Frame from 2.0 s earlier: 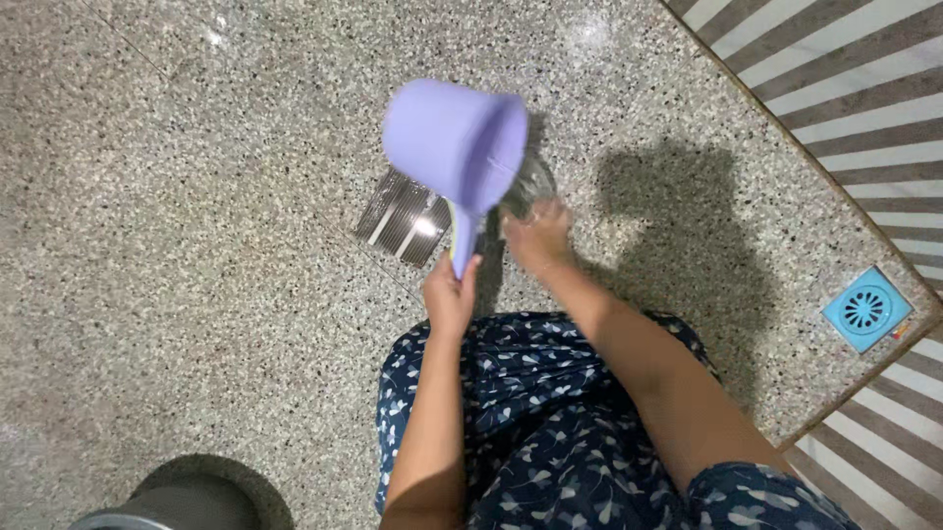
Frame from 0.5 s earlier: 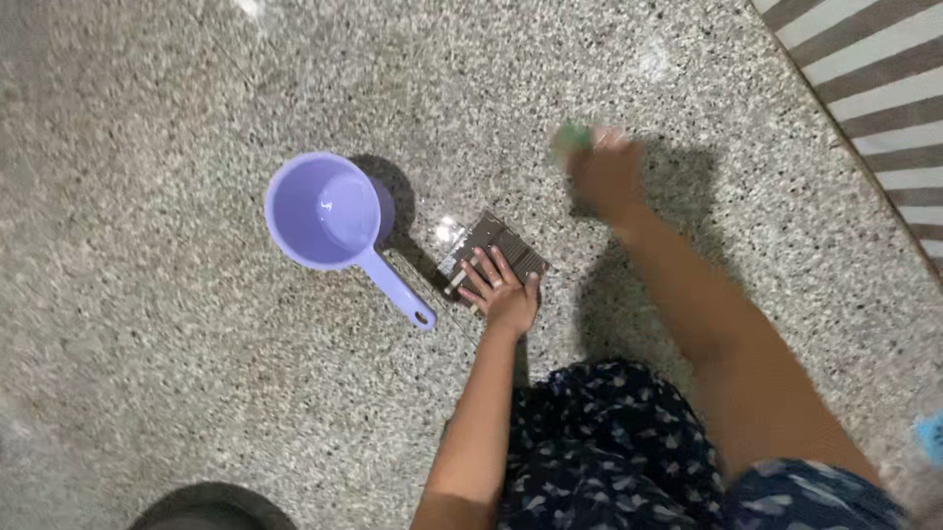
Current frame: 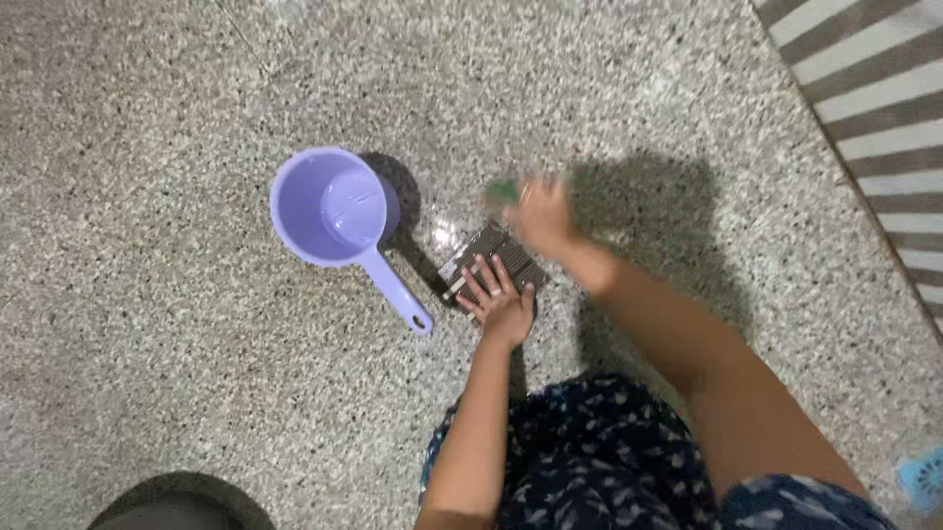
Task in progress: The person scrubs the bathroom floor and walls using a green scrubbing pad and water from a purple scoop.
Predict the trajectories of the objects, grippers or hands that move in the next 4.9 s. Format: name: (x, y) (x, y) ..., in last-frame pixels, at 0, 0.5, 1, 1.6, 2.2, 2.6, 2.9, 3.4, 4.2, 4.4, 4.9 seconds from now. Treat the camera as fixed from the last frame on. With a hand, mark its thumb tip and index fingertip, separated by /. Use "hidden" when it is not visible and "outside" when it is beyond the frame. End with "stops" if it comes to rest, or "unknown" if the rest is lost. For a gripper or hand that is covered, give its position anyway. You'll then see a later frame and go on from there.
green scrubbing pad: (504, 194) (566, 128) (594, 252) (608, 258) (640, 282) (625, 335) (684, 310) (524, 371) (394, 348) (379, 344) (357, 284)
left hand: (533, 281)/(494, 252) (531, 284)/(493, 254) (532, 276)/(493, 246) (541, 367)/(526, 314) (547, 393)/(524, 321) (561, 420)/(525, 336) (560, 420)/(523, 336) (509, 384)/(495, 346) (421, 426)/(353, 392) (424, 427)/(356, 393) (425, 422)/(360, 388)
right hand: (515, 210)/(498, 203) (552, 159)/(551, 139) (598, 239)/(587, 221) (592, 272)/(592, 240) (591, 338)/(584, 313) (619, 356)/(619, 325) (660, 325)/(660, 300) (540, 370)/(524, 359) (414, 360)/(400, 351) (395, 357)/(403, 332) (375, 305)/(344, 277)

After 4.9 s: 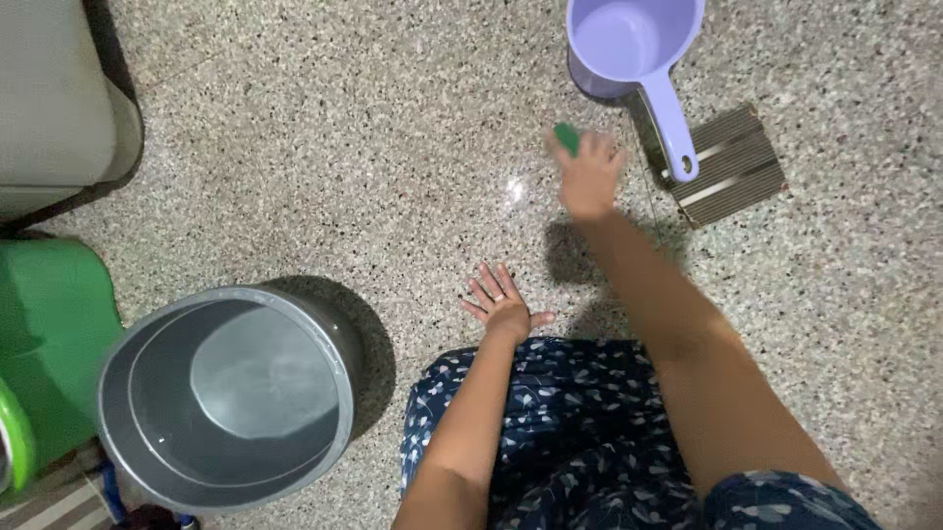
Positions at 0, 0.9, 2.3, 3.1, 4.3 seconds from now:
purple plastic scoop: (634, 41) (634, 41) (633, 47) (425, 148) (174, 360)
green scrubbing pad: (569, 140) (489, 215) (511, 208) (511, 208) (453, 213)
left hand: (556, 317)/(495, 265) (554, 316)/(502, 264) (533, 286)/(509, 261) (454, 183)/(442, 171) (271, 330)/(245, 350)
right hand: (564, 175)/(550, 132) (497, 235)/(488, 226) (626, 119)/(648, 110) (508, 239)/(522, 212) (451, 227)/(469, 186)

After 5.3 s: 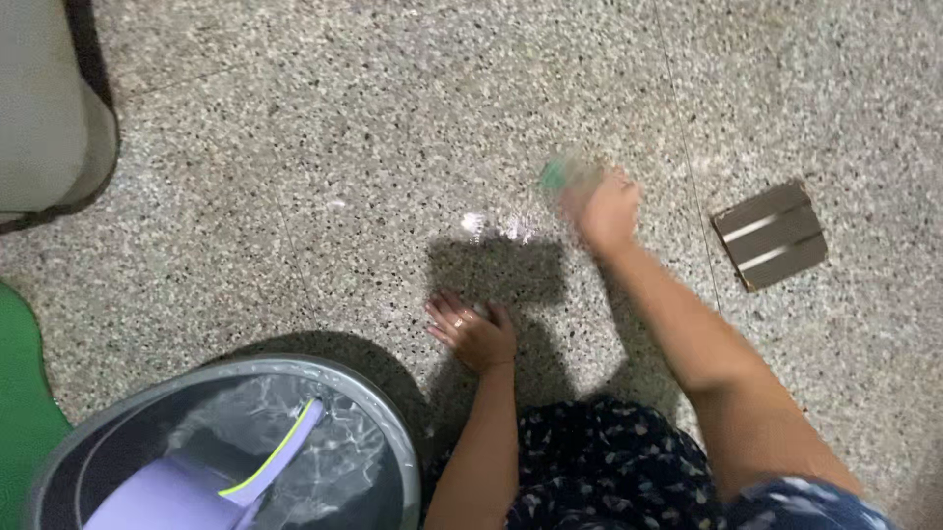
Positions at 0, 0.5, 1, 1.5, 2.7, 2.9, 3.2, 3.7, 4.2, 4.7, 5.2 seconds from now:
green scrubbing pad: (560, 178) (549, 160) (497, 154) (528, 134) (681, 131) (589, 154) (570, 165) (595, 88) (572, 129) (681, 107) (637, 147)
left hand: (488, 300)/(439, 289) (488, 296)/(439, 284) (494, 301)/(444, 286) (496, 304)/(443, 288) (561, 228)/(546, 200) (561, 225)/(547, 195) (560, 225)/(546, 194) (563, 224)/(546, 196) (562, 228)/(544, 198) stops
right hand: (571, 192)/(584, 156) (548, 192)/(550, 160) (504, 165)/(517, 170) (529, 145)/(541, 130) (646, 148)/(671, 115) (598, 166)/(609, 138) (595, 153)/(602, 137) (578, 107)/(597, 70) (583, 143)/(580, 128) (659, 126)/(689, 85) (630, 175)/(643, 143)

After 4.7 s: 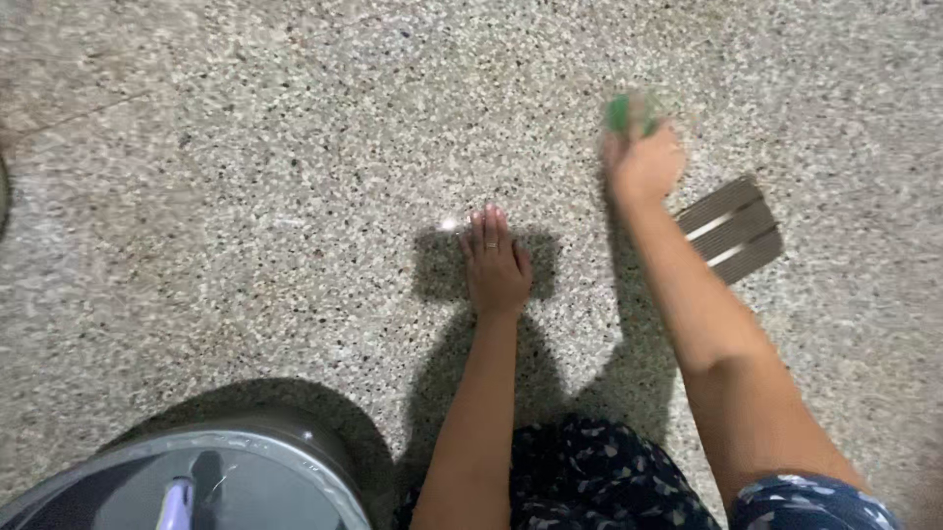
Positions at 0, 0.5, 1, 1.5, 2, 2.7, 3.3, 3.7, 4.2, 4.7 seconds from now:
green scrubbing pad: (631, 115) (591, 157) (657, 81) (513, 154) (614, 117) (571, 244) (425, 285) (434, 251) (563, 203) (494, 278)
left hand: (519, 246)/(501, 215) (515, 250)/(495, 217) (502, 226)/(488, 203) (484, 218)/(465, 188) (481, 221)/(464, 190) (436, 318)/(414, 282) (423, 317)/(393, 289) (430, 321)/(397, 291) (432, 323)/(403, 291) (424, 316)/(398, 288)
right hand: (610, 136)/(637, 93) (586, 186)/(597, 153) (635, 98)/(670, 65) (538, 152)/(556, 106) (598, 139)/(624, 121) (573, 260)/(565, 235) (469, 233)/(477, 217) (472, 218)/(487, 208) (544, 230)/(553, 209) (532, 247)/(533, 256)

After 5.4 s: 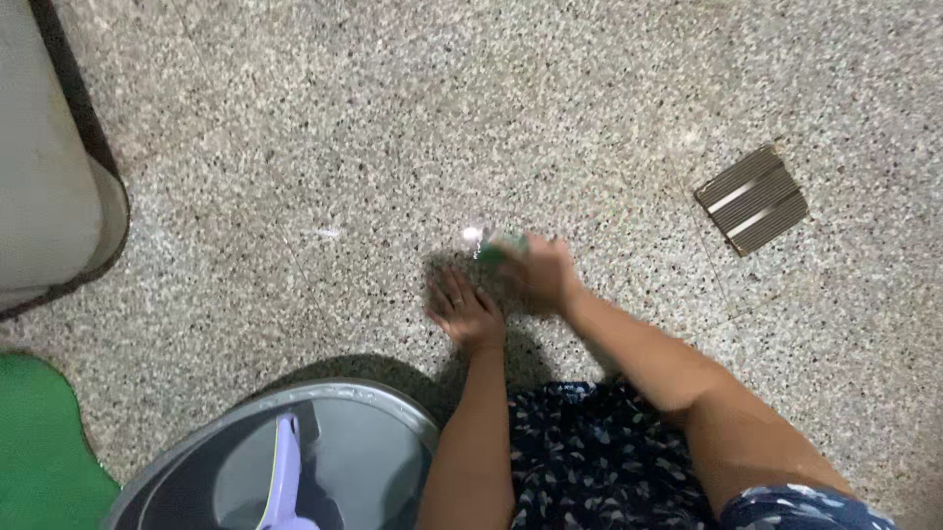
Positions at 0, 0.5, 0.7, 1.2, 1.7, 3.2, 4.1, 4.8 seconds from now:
green scrubbing pad: (501, 252) (585, 178) (579, 216) (641, 205) (606, 209) (693, 187) (638, 191) (657, 149)
brown striped tile piece: (751, 199) (751, 199) (751, 199) (751, 199) (751, 199) (755, 195) (901, 275) (901, 275)
left hand: (477, 290)/(452, 268) (477, 294)/(449, 270) (481, 285)/(460, 266) (569, 257)/(561, 223) (566, 255)/(557, 221) (559, 252)/(554, 218) (595, 258)/(588, 219) (601, 252)/(593, 215)
right hand: (502, 269)/(495, 238) (566, 204)/(576, 180) (580, 235)/(579, 207) (626, 231)/(631, 203) (610, 221)/(592, 196) (673, 213)/(692, 178) (639, 219)/(635, 203) (650, 174)/(650, 143)

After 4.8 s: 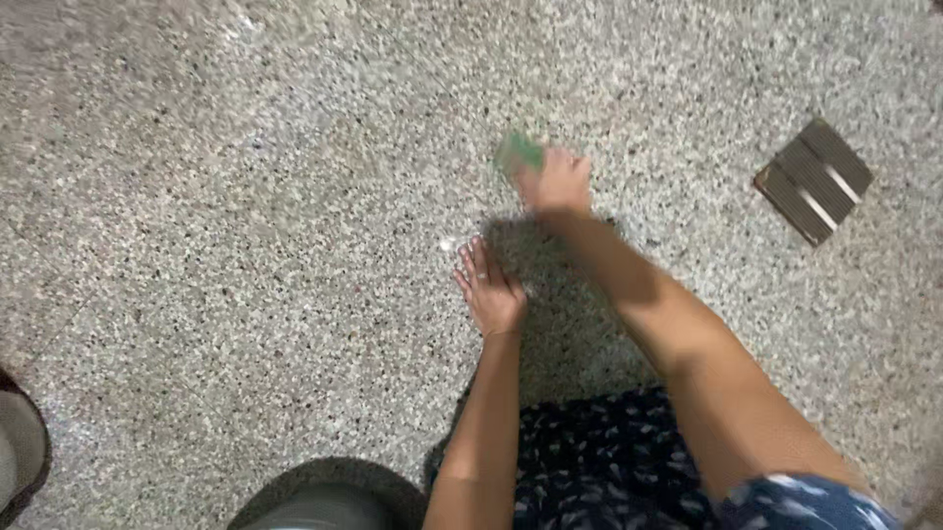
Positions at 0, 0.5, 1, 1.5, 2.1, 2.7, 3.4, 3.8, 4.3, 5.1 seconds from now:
purple plastic scoop: outside outside outside outside (343, 503) (286, 510) (283, 490) (325, 387) (322, 353) (264, 338)
green scrubbing pad: (519, 155) (525, 188) (491, 290) (460, 322) (441, 312) (449, 283) (426, 301) (410, 296) (444, 229) (368, 177)
left hand: (506, 274)/(483, 243) (508, 276)/(483, 244) (481, 338)/(469, 322) outside/(289, 528) (313, 496)/(338, 474) outside outside outside (358, 412)/(366, 421) (272, 363)/(276, 369)
right hand: (523, 180)/(510, 152) (526, 225)/(532, 200) (494, 315)/(481, 281) (453, 331)/(450, 290) (424, 323)/(428, 278) (436, 296)/(433, 252) (422, 308)/(415, 270) (407, 287)/(404, 280) (444, 249)/(424, 224) (383, 187)/(365, 172)

